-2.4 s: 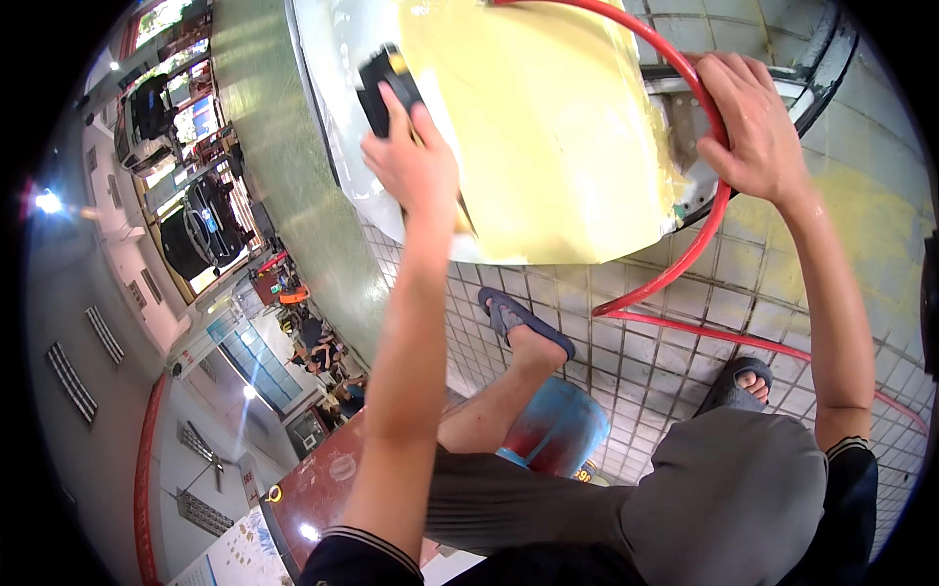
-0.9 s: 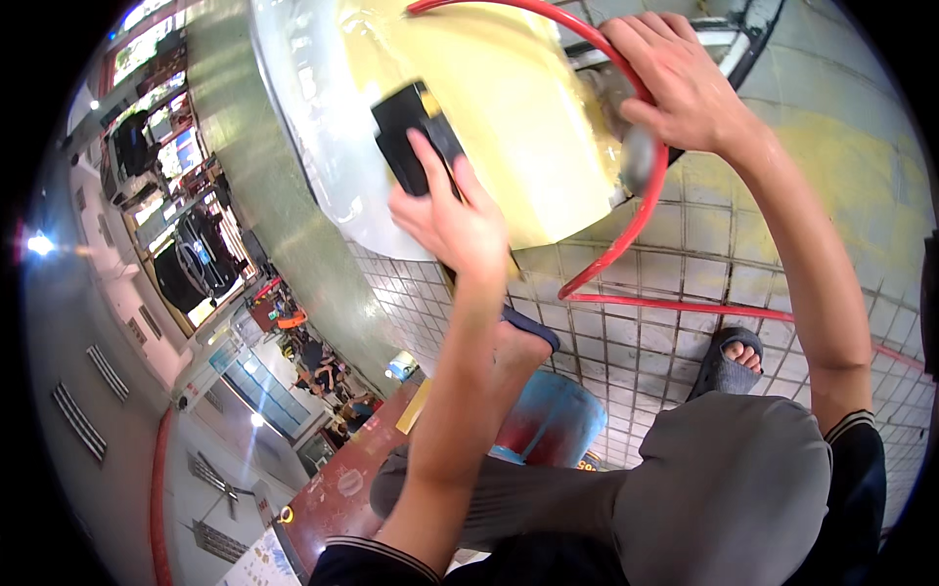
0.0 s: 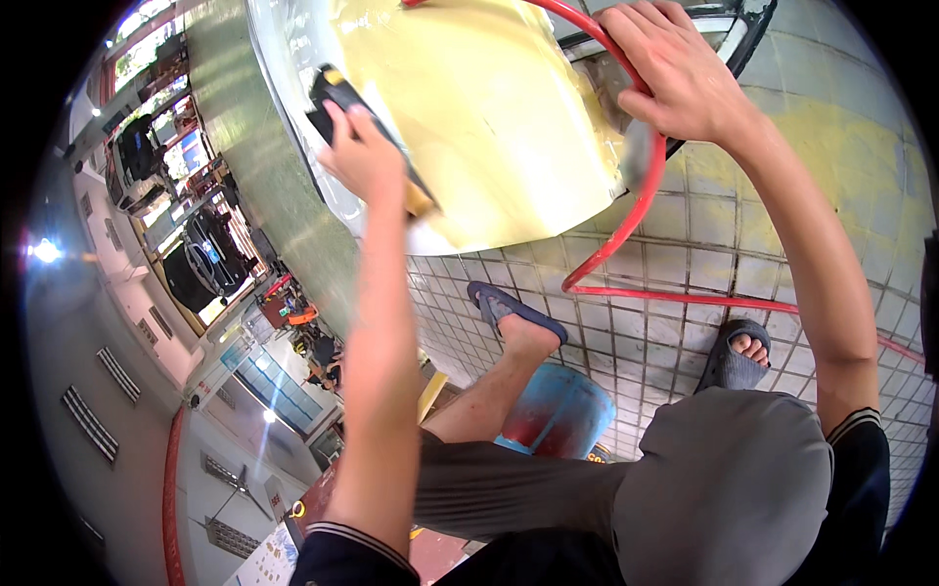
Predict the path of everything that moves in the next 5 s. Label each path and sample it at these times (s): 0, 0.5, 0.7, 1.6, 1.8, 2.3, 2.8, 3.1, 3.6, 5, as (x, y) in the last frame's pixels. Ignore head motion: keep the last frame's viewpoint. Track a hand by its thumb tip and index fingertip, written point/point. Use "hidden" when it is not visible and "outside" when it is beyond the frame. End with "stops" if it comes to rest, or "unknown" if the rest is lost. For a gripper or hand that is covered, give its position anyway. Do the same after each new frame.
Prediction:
black sanding block with sandpaper: (373, 135) (377, 152) (392, 172) (357, 159) (399, 156) (365, 153) (378, 145) (403, 148) (462, 206) (422, 115)
left hand: (357, 111)/(330, 106) (375, 148)/(336, 140) (397, 167)/(355, 159) (334, 117)/(310, 116) (408, 160)/(367, 145) (347, 137)/(321, 136) (379, 140)/(348, 131) (398, 148)/(357, 134) (483, 208)/(436, 181) (435, 108)/(387, 92)
right hand: (660, 102)/(653, 53) (655, 116)/(644, 56) (663, 112)/(653, 58) (655, 110)/(644, 53) (659, 108)/(650, 53) (655, 109)/(652, 57) (657, 111)/(652, 53) (656, 111)/(653, 54) (636, 93)/(621, 39) (635, 89)/(612, 30)

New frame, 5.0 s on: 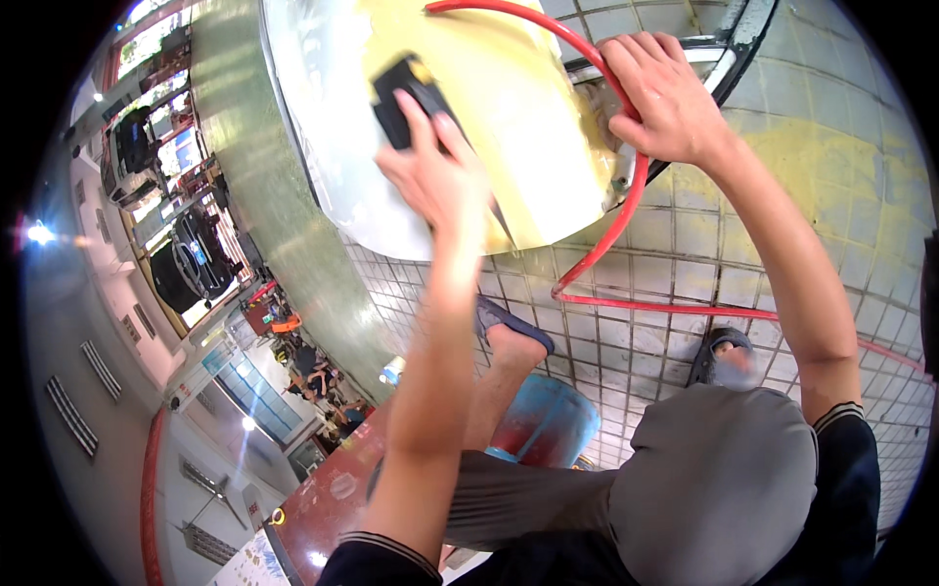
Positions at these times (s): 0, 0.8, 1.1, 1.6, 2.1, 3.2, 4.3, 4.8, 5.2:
black sanding block with sandpaper: (431, 125) (383, 80) (369, 60) (367, 62) (401, 104) (419, 181) (419, 181) (436, 162) (422, 130)
red water hose: (632, 202) (631, 273) (635, 307) (619, 368) (594, 364) (557, 386) (414, 282) (406, 274) (416, 267)
left hand: (444, 119)/(399, 100) (389, 68)/(355, 55) (372, 28)/(336, 20) (384, 20)/(335, 17) (418, 83)/(376, 60) (323, 569)/(313, 573) (380, 228)/(366, 207) (389, 229)/(380, 206) (391, 219)/(388, 198)
right hand: (629, 110)/(611, 55) (624, 226)/(615, 149) (637, 262)/(636, 181) (633, 312)/(628, 245) (576, 328)/(568, 292) (502, 364)/(544, 315) (447, 206)/(515, 162) (477, 160)/(472, 91) (473, 115)/(453, 67)

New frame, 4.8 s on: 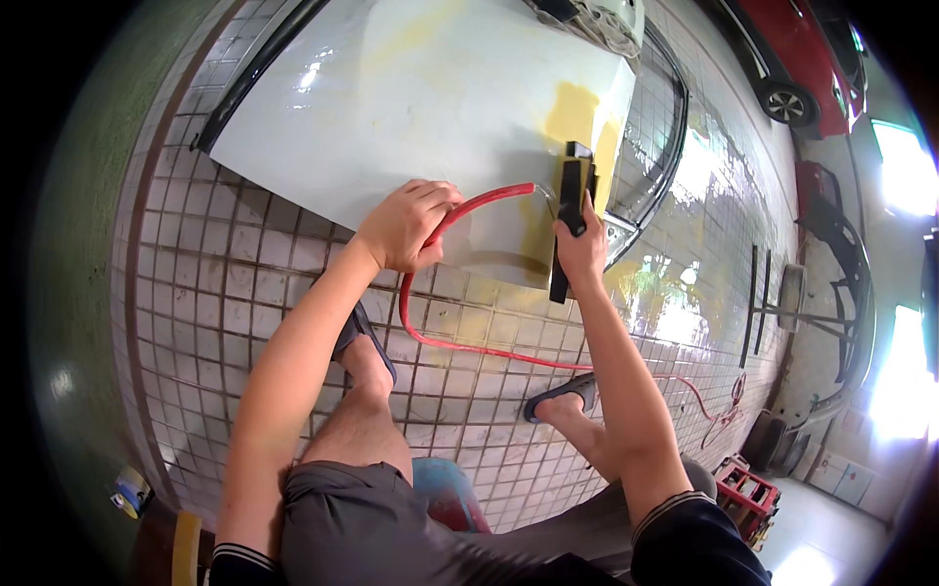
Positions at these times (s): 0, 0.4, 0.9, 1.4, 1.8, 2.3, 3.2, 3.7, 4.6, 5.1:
black sanding block with sandpaper: (574, 212) (581, 191) (554, 196) (532, 235) (530, 237) (558, 210) (562, 201) (569, 210) (555, 260) (541, 294)
red water hose: (405, 293) (419, 290) (417, 294) (414, 285) (563, 275) (465, 443) (413, 291) (419, 298) (421, 294) (444, 312)
left hand: (437, 230)/(456, 201) (443, 222)/(446, 200) (442, 220)/(435, 211) (435, 222)/(446, 188) (523, 360)/(533, 326) (545, 442)/(556, 408) (438, 206)/(460, 164) (446, 200)/(456, 175) (449, 187)/(448, 172) (534, 271)/(511, 185)
right hand: (547, 224)/(582, 190) (562, 198)/(589, 174) (538, 216)/(566, 185) (520, 241)/(540, 204) (525, 256)/(552, 222) (549, 216)/(575, 194) (549, 208)/(578, 178) (547, 221)/(574, 191) (549, 270)/(563, 239) (578, 280)/(526, 270)

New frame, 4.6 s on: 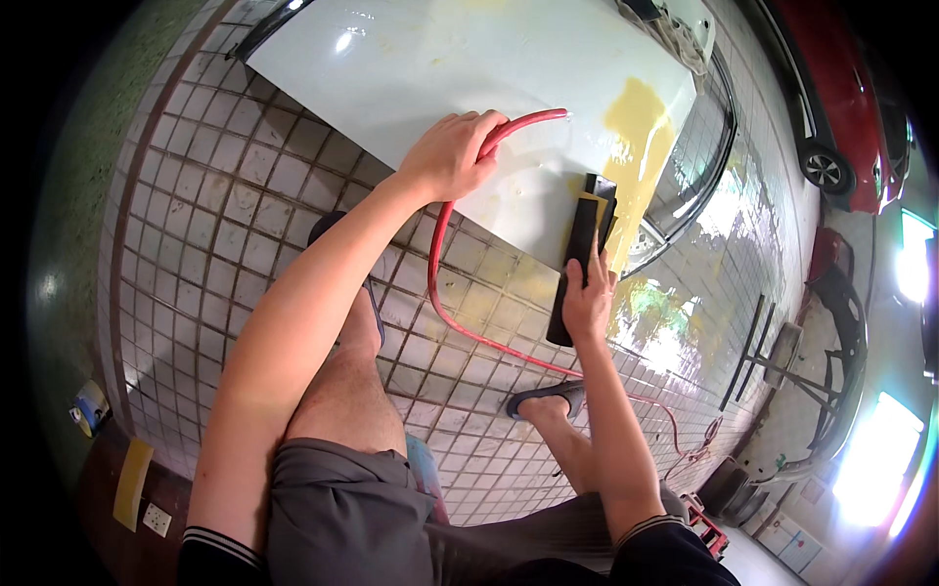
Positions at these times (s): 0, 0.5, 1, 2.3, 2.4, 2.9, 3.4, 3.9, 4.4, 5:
black sanding block with sandpaper: (584, 255) (570, 287) (554, 309) (553, 323) (566, 321) (616, 209) (618, 200) (575, 239) (600, 224) (589, 235)
red water hose: (434, 256) (458, 281) (450, 304) (446, 305) (444, 308) (432, 262) (437, 260) (438, 257) (434, 259) (432, 262)
left hand: (493, 149)/(495, 134) (566, 258)/(560, 164) (553, 273)/(540, 205) (556, 278)/(542, 221) (549, 273)/(543, 222) (502, 177)/(509, 151) (508, 171)/(510, 145) (501, 172)/(495, 152) stops
right hand: (573, 264)/(594, 236) (607, 280)/(553, 256) (601, 298)/(538, 283) (601, 301)/(525, 279) (612, 297)/(546, 273) (603, 203)/(639, 192) (612, 198)/(644, 190) (564, 231)/(605, 208) (590, 222)/(634, 205) (582, 228)/(628, 215)

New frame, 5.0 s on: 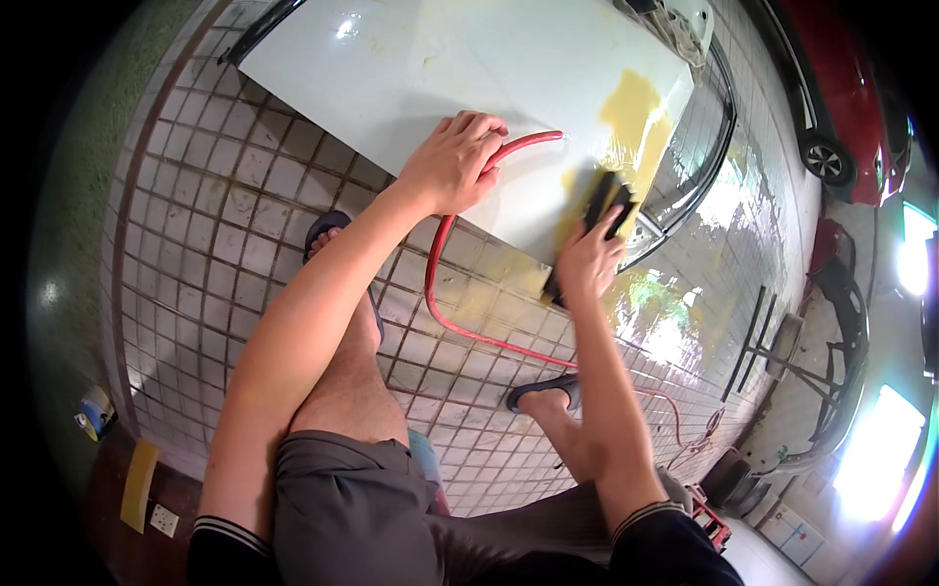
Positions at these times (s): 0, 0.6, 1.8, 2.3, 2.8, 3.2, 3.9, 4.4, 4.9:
black sanding block with sandpaper: (593, 230) (628, 224) (577, 277) (621, 265) (602, 272) (608, 293) (613, 301) (597, 229) (596, 227)
red water hose: (434, 258) (441, 250) (432, 255) (444, 254) (433, 270) (447, 303) (479, 300) (510, 251) (498, 255)
left hand: (499, 168)/(501, 147) (500, 167)/(500, 150) (490, 166)/(492, 146) (501, 184)/(500, 148) (510, 218)/(500, 164) (539, 247)/(537, 189) (573, 252)/(586, 239) (565, 325)/(569, 317) (562, 343)/(581, 306)
right hand: (585, 223)/(631, 210) (607, 215)/(652, 205) (573, 263)/(611, 241) (591, 255)/(631, 234) (586, 268)/(625, 246) (605, 283)/(647, 264) (606, 292)/(649, 282) (578, 217)/(635, 199) (577, 213)/(635, 200)

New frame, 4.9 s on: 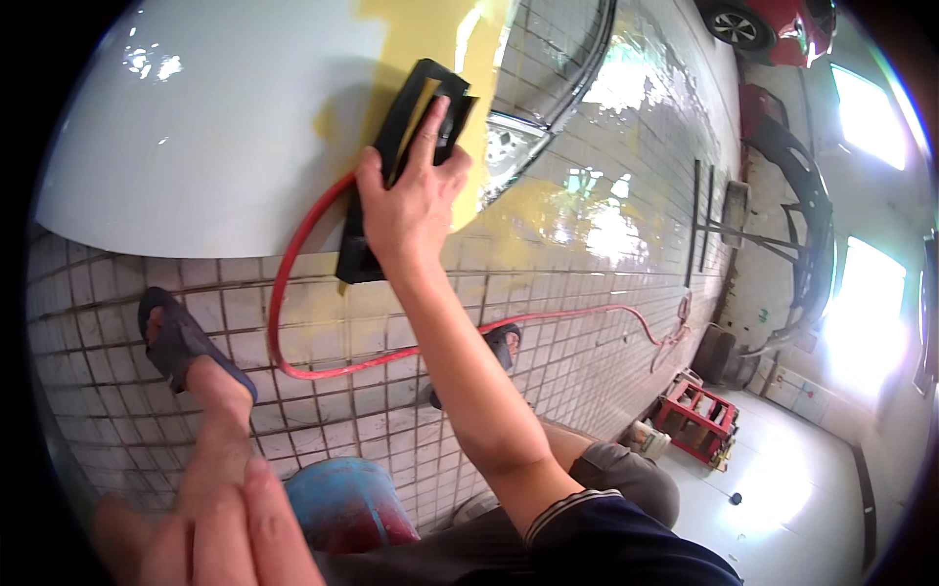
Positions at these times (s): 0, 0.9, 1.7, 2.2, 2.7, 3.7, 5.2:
black sanding block with sandpaper: (406, 164) (423, 177) (470, 159) (456, 24) (407, 9) outside (478, 290)
red water hose: (285, 267) (277, 303) (267, 136) (266, 146) (288, 142) (313, 142) (426, 253)
left hand: (217, 509)/(221, 431) (333, 218)/(357, 157) (314, 27)/outside (298, 22)/outside (283, 6)/outside outside (703, 479)/(724, 345)
right hand: (373, 157)/(453, 103) (411, 168)/(475, 121) (440, 154)/(470, 112) (430, 9)/outside outside outside (563, 211)/(418, 208)

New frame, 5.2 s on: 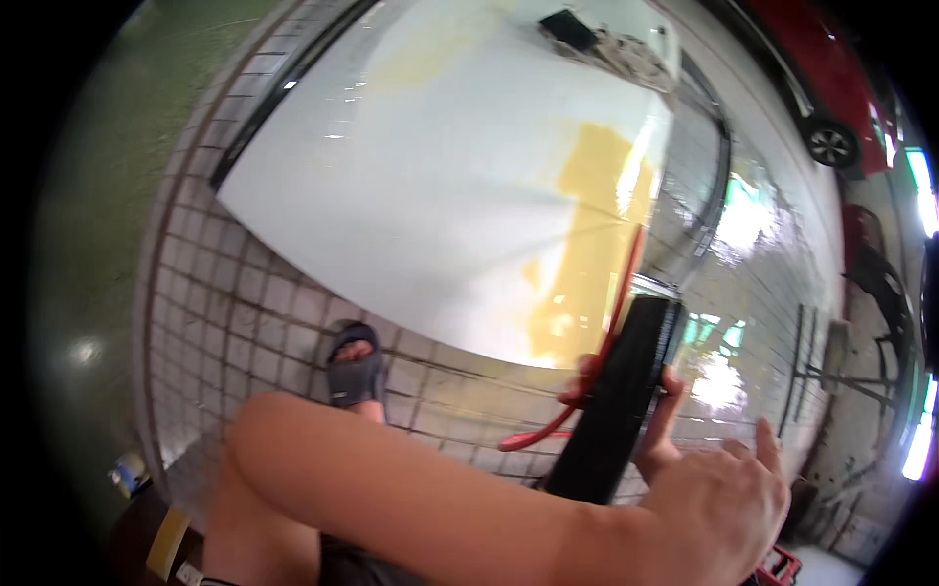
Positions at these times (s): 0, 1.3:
black sanding block with sandpaper: (619, 403) (613, 363)
red water hose: (591, 374) (572, 379)
left hand: (731, 519)/(752, 441) (663, 447)/(651, 425)
right hand: (680, 360)/(591, 343) (647, 359)/(566, 365)

